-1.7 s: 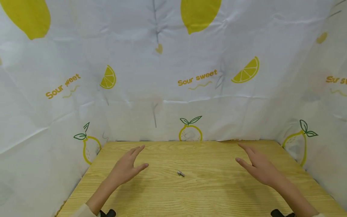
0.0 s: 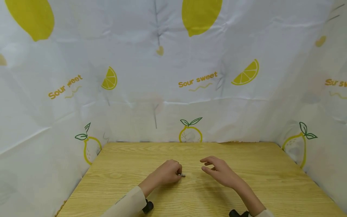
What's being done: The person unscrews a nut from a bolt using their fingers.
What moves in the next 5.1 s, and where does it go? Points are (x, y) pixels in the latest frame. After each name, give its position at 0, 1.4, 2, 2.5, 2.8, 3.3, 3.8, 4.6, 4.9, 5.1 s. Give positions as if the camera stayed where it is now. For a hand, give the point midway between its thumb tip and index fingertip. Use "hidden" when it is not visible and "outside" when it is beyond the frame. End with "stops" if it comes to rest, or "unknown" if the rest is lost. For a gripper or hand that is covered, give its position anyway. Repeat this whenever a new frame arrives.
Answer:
silver metal bolt: (182, 175) (189, 161) stops
left hand: (185, 179) (192, 163) stops
right hand: (204, 165) (197, 153) (192, 161) (192, 162) (192, 160) stops

